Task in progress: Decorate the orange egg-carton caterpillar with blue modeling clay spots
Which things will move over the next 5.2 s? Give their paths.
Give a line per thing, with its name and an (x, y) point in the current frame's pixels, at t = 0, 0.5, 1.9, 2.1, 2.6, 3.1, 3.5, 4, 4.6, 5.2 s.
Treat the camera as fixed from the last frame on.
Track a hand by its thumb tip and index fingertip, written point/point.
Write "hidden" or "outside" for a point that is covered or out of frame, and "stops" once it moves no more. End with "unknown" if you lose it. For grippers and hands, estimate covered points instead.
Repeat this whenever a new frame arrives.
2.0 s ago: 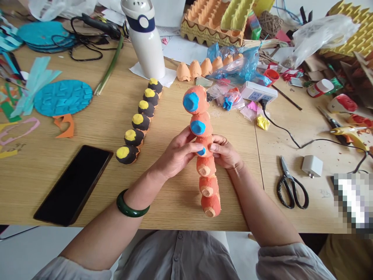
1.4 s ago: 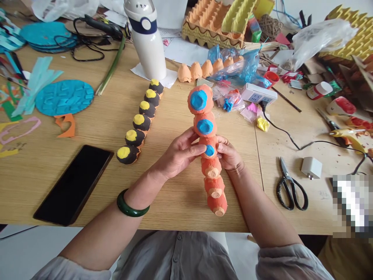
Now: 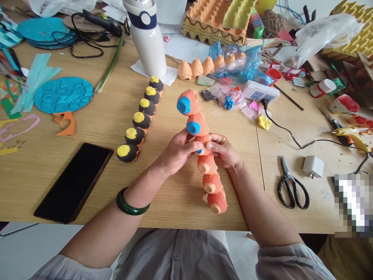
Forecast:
orange egg-carton caterpillar with blue spots: (203, 152) (205, 151) (208, 149) (211, 148) (204, 146) (207, 148) (207, 147) (205, 148) stops
left hand: (208, 146)/(205, 133) (209, 140)/(206, 131) (207, 144)/(208, 132) (207, 145)/(210, 130) (215, 145)/(212, 115) (216, 147)/(212, 115) (213, 146)/(213, 114) (211, 145)/(210, 118) (207, 138)/(208, 121) (202, 134)/(208, 124)
right hand: (204, 145)/(205, 145) (206, 143)/(205, 145) (212, 138)/(209, 143) (215, 137)/(211, 143) (212, 137)/(208, 141) (213, 142)/(210, 143) stops

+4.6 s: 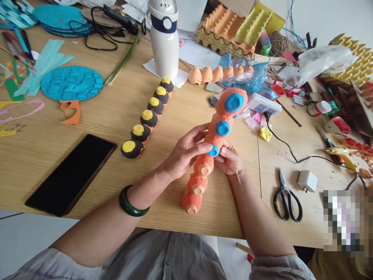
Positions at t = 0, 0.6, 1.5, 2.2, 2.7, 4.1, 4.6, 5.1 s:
left hand: (216, 144)/(216, 127) (212, 140)/(216, 130) (214, 136)/(217, 128) (219, 144)/(217, 129) (216, 139)/(216, 131) (215, 140)/(216, 132) (218, 143)/(217, 128) (212, 137)/(217, 128)
right hand: (219, 148)/(213, 150) (219, 149)/(215, 151) (224, 142)/(220, 149) (222, 143)/(217, 148) (222, 143)/(217, 148) (217, 140)/(215, 146) (221, 140)/(217, 146) (222, 140)/(217, 146)

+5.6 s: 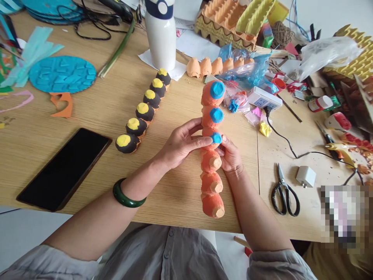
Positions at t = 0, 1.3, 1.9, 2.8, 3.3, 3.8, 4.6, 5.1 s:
orange egg-carton caterpillar with blue spots: (212, 148) (204, 146) stops
left hand: (217, 142)/(213, 123) (214, 133)/(210, 126) (213, 140)/(209, 127) (217, 139)/(216, 128) (217, 143)/(208, 115) (210, 124)/(207, 129) (215, 135)/(213, 132) (210, 135)/(210, 129)
right hand: (219, 134)/(213, 138) (211, 135)/(209, 141) (208, 136)/(209, 140) (212, 129)/(216, 141) (212, 129)/(213, 141) (210, 133)/(211, 141) stops

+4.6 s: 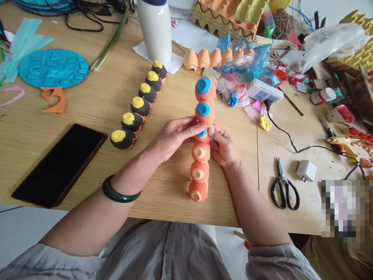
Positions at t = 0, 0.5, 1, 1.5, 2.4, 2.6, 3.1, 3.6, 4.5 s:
left hand: (213, 128)/(211, 125) (208, 128)/(208, 123) (209, 135)/(206, 125) (212, 129)/(213, 121) (211, 126)/(212, 116) (213, 138)/(209, 115) (212, 138)/(210, 116) (211, 138)/(208, 117) (212, 140)/(209, 110)
right hand: (209, 127)/(208, 134) (208, 126)/(209, 135) (207, 128)/(208, 135) (210, 125)/(212, 136) (208, 120)/(212, 135) (206, 121)/(209, 133) (206, 119)/(210, 132) (207, 126)/(208, 134) (208, 125)/(208, 133)

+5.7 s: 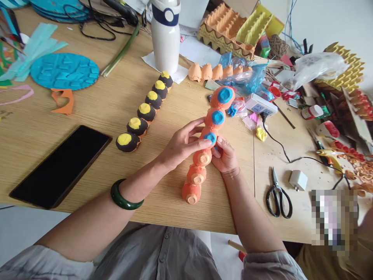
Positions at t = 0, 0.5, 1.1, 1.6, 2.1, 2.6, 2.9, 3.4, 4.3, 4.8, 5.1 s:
left hand: (216, 140)/(212, 120) (214, 141)/(208, 120) (211, 140)/(211, 120) (214, 138)/(209, 121) (207, 134)/(211, 122) (208, 134)/(210, 122) (208, 136)/(211, 121) (216, 142)/(209, 119) stops

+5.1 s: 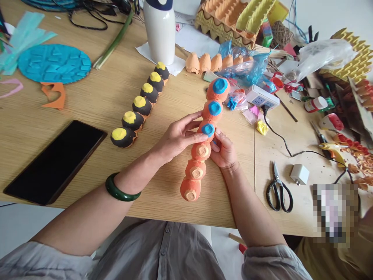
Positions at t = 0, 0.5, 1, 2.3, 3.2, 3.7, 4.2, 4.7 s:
left hand: (213, 137)/(209, 112) (205, 136)/(210, 111) (214, 138)/(209, 111) (211, 129)/(207, 120) (213, 138)/(209, 123) (207, 125)/(210, 120) (212, 134)/(211, 120) (208, 131)/(212, 120)
right hand: (214, 125)/(214, 137) (214, 123)/(216, 137) (213, 125)/(214, 137) (210, 134)/(207, 138) (205, 130)/(205, 138) (212, 129)/(210, 139) (214, 130)/(208, 140) (215, 130)/(209, 143)

